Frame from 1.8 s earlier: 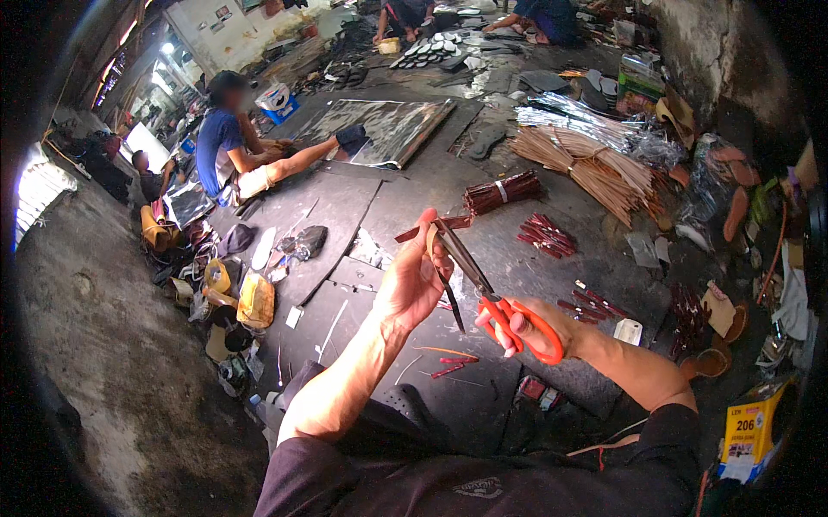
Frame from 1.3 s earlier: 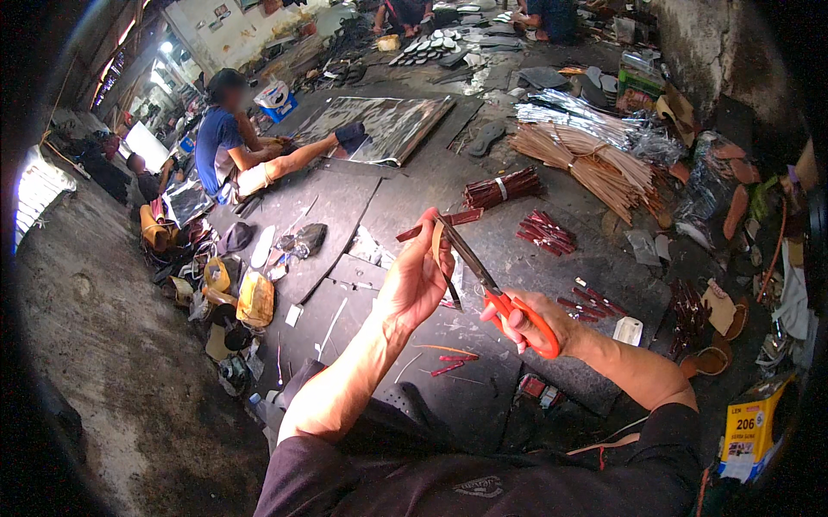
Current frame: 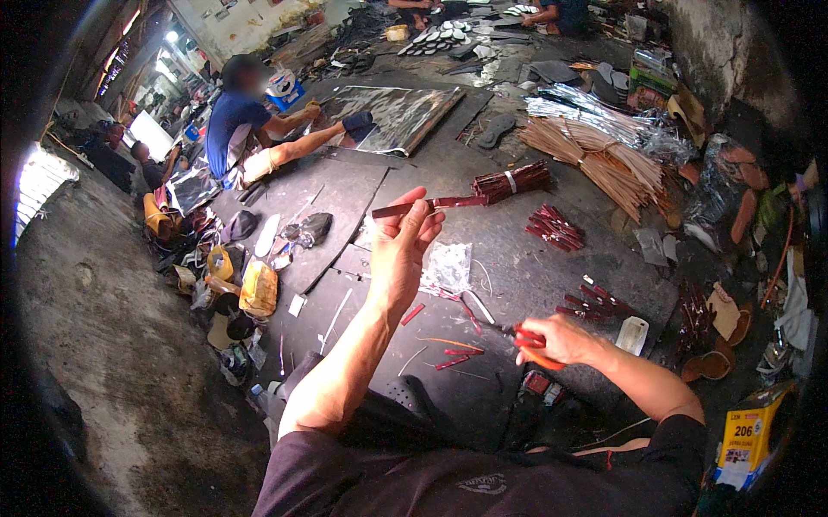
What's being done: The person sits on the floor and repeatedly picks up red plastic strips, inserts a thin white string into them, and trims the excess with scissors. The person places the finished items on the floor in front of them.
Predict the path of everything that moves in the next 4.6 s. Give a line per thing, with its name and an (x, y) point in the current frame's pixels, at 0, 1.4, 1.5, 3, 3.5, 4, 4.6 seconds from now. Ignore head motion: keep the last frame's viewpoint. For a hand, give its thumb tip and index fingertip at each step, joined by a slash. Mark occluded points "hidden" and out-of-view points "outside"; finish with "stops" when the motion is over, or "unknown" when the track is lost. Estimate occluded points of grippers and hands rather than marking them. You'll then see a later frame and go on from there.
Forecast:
orange-handled scissors: (520, 337) (529, 369) stops
dark red strap with metal ornament: (431, 204) (525, 204) (524, 203) (530, 191) (537, 209) (523, 220) (526, 228)
left hand: (420, 204)/(426, 197) (525, 208)/(521, 202) (525, 208)/(519, 201) (474, 197)/(484, 192) (486, 210)/(503, 205) (511, 211)/(514, 214) (521, 229)/(518, 223)
right hand: (522, 361)/(524, 340) (535, 214)/(539, 205) (535, 214)/(539, 205) (578, 203)/(569, 190) (561, 230)/(552, 216) (545, 235)/(544, 209) (532, 239)/(532, 235)

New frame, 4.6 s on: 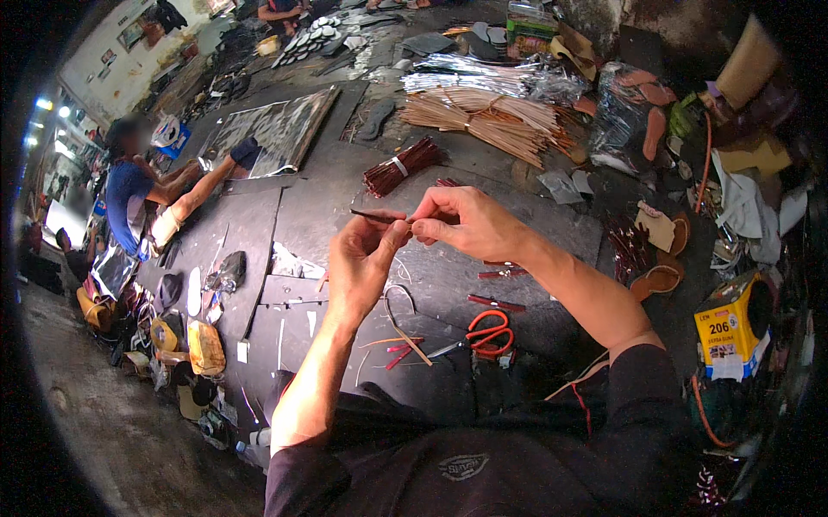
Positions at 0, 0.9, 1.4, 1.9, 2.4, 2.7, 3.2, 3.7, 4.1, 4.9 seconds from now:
dark red strap with metal ornament: (409, 221) (587, 159) hidden hidden hidden hidden hidden hidden hidden hidden
dark red strap with metal ornament: (532, 250) (532, 250) (532, 250) (526, 236) (318, 248) (314, 255) (317, 244) (352, 249) (356, 253) (366, 260)
thin tan and dark strip: (389, 313) (389, 313) (389, 313) (389, 313) (389, 313) (389, 313) (404, 316) (423, 265) (433, 282) (438, 285)
left hand: (404, 223)/(401, 217) (411, 238)/(410, 222) (417, 251)/(416, 233) (379, 275)/(378, 261) (296, 240)/(310, 234) (291, 244)/(308, 236) (296, 243)/(316, 232) (333, 247)/(355, 236) (339, 254)/(363, 240) (361, 255)/(370, 251)
right hand: (417, 230)/(418, 225) (599, 170)/(597, 167) (546, 240)/(545, 234) (538, 239)/(538, 235) (370, 262)/(366, 262) (425, 301)/(415, 301) (384, 309)/(378, 307) (385, 249)/(387, 251) (383, 252)/(390, 254) (388, 256)/(397, 261)

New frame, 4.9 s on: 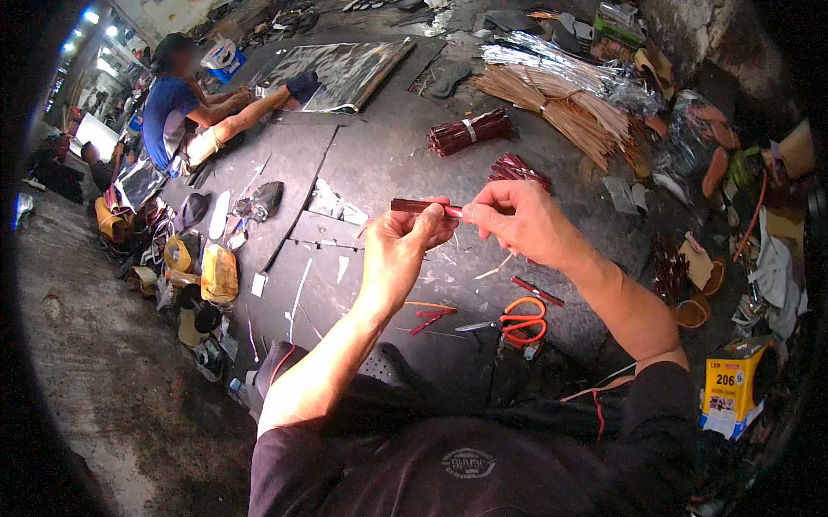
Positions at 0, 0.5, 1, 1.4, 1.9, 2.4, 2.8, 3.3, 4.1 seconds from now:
orange-handled scissors: (506, 323) (506, 323) (506, 323) (506, 323) (506, 323) (504, 323) (554, 237) (513, 235) (517, 250)
dark red strap with metal ornament: (448, 211) (449, 219) (452, 223) (447, 217) (387, 124) (399, 95) (373, 105) (431, 131) (427, 128)
thin tan and dark strip: (507, 257) (499, 255) (492, 263) (459, 242) (410, 194) (423, 175) (407, 186) (438, 202) (446, 246)
left hand: (436, 206)/(444, 204) (435, 210)/(444, 208) (445, 218)/(444, 209) (438, 214)/(432, 196) (380, 148)/(376, 128) (374, 121)/(374, 99) (365, 129)/(369, 110) (409, 139)/(418, 125) (414, 139)/(416, 124)
right hand: (467, 213)/(471, 221) (463, 219)/(470, 226) (461, 223)/(465, 231) (468, 224)/(472, 231) (474, 282)/(482, 273) (508, 321)/(509, 309) (540, 247)/(539, 239) (540, 254)/(498, 259) (518, 281)/(508, 259)

